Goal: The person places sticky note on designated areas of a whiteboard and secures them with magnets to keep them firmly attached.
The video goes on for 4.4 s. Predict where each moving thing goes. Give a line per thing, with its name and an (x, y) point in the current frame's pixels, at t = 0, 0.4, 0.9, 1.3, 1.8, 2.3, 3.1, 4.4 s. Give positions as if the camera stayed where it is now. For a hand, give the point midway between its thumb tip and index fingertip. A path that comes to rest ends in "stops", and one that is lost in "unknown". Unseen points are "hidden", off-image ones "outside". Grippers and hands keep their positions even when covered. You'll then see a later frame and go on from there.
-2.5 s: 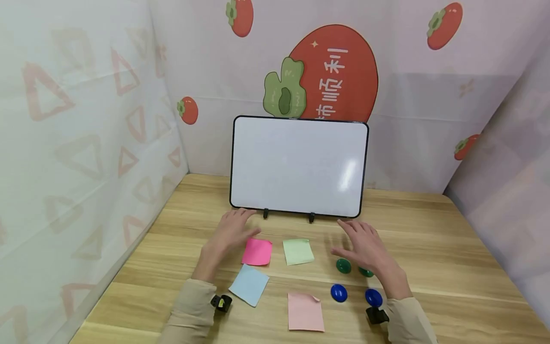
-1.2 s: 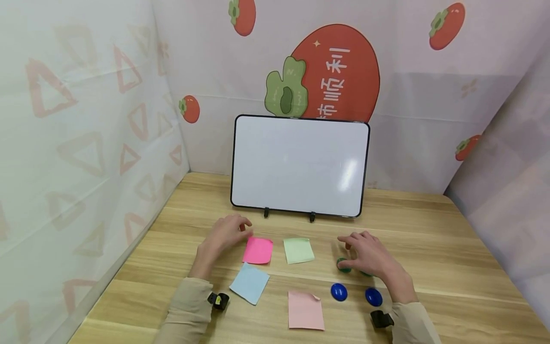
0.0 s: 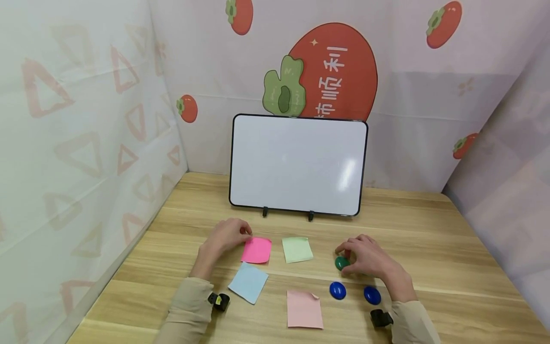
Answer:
hot pink sticky note: (257, 250) (257, 250) (257, 250) (253, 252) (255, 246) (255, 241) (258, 224) (260, 191)
left hand: (251, 239) (251, 240) (251, 240) (250, 241) (249, 237) (247, 230) (249, 216) (250, 183)

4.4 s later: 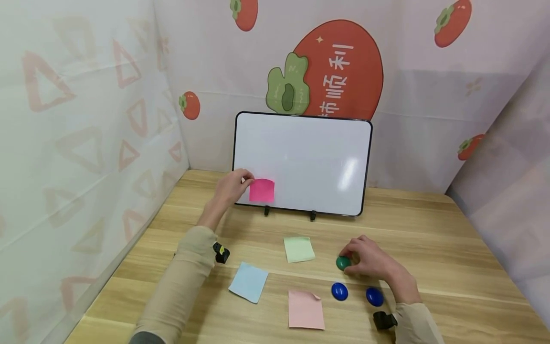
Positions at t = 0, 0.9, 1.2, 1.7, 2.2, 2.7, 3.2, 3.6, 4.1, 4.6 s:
round green magnet: (344, 263) (343, 262) (342, 260) (336, 248) (328, 235) (319, 224) (312, 214) (308, 209) (299, 202) (289, 194)
right hand: (344, 267) (343, 266) (342, 262) (336, 251) (328, 238) (320, 226) (312, 216) (308, 211) (299, 203) (289, 196)

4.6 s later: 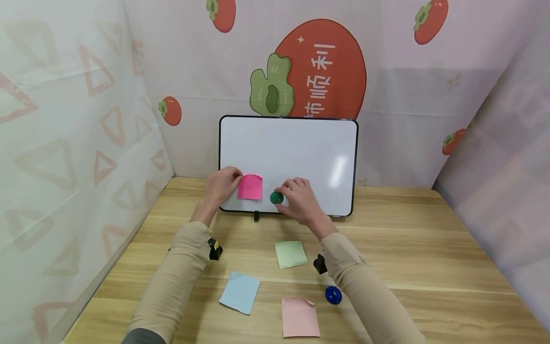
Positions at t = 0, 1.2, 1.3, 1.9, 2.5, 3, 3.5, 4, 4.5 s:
round green magnet: (277, 198) (261, 187) (260, 186) (255, 183) (248, 178) stops
right hand: (277, 199) (260, 187) (259, 186) (255, 182) (248, 176) stops

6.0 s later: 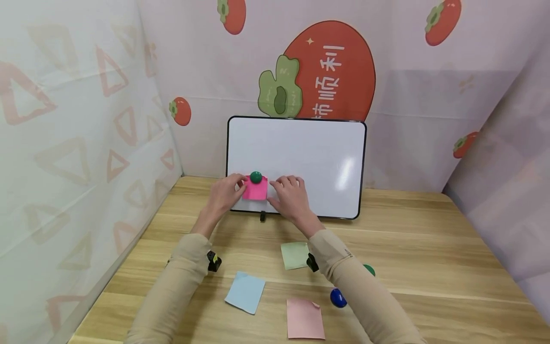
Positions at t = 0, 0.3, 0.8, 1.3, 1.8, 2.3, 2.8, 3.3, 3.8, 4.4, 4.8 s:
left hand: (245, 183) (246, 186) (247, 193) (249, 202) (248, 209) (249, 218) (249, 227) (249, 236) (248, 245) (247, 261) (246, 269)
right hand: (270, 191) (276, 195) (289, 205) (296, 212) (303, 222) (312, 233) (321, 245) (325, 257) (328, 269) (333, 284) (335, 295)

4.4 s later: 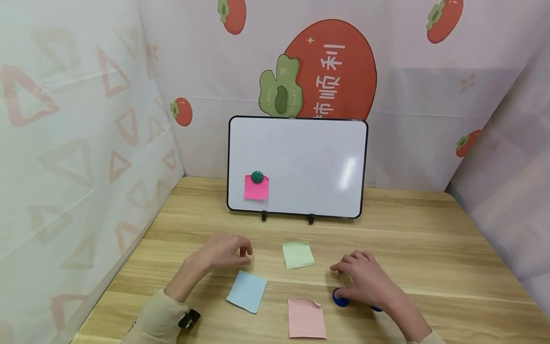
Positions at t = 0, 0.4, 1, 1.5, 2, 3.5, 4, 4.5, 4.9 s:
light blue sticky note: (247, 291) (247, 291) (247, 291) (247, 291) (247, 290) (253, 273) (261, 262) (267, 240) (271, 223)
left hand: (249, 260) (247, 268) (245, 276) (243, 277) (243, 275) (251, 256) (254, 249) (259, 231) (265, 212)
right hand: (334, 284) (336, 294) (342, 305) (342, 304) stops

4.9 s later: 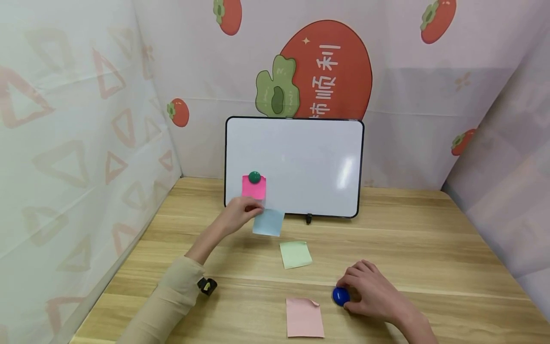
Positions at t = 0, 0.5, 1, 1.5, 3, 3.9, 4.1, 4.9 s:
light blue sticky note: (268, 223) (274, 208) (278, 197) (280, 191) stops
round blue magnet: (341, 295) (341, 296) (342, 296) (342, 296) (331, 274) (315, 239) (311, 231) (294, 205)
left hand: (262, 213) (267, 199) (271, 188) (272, 182) stops
right hand: (342, 300) (341, 301) (342, 301) (342, 301) (332, 277) (316, 242) (312, 235) (294, 208)

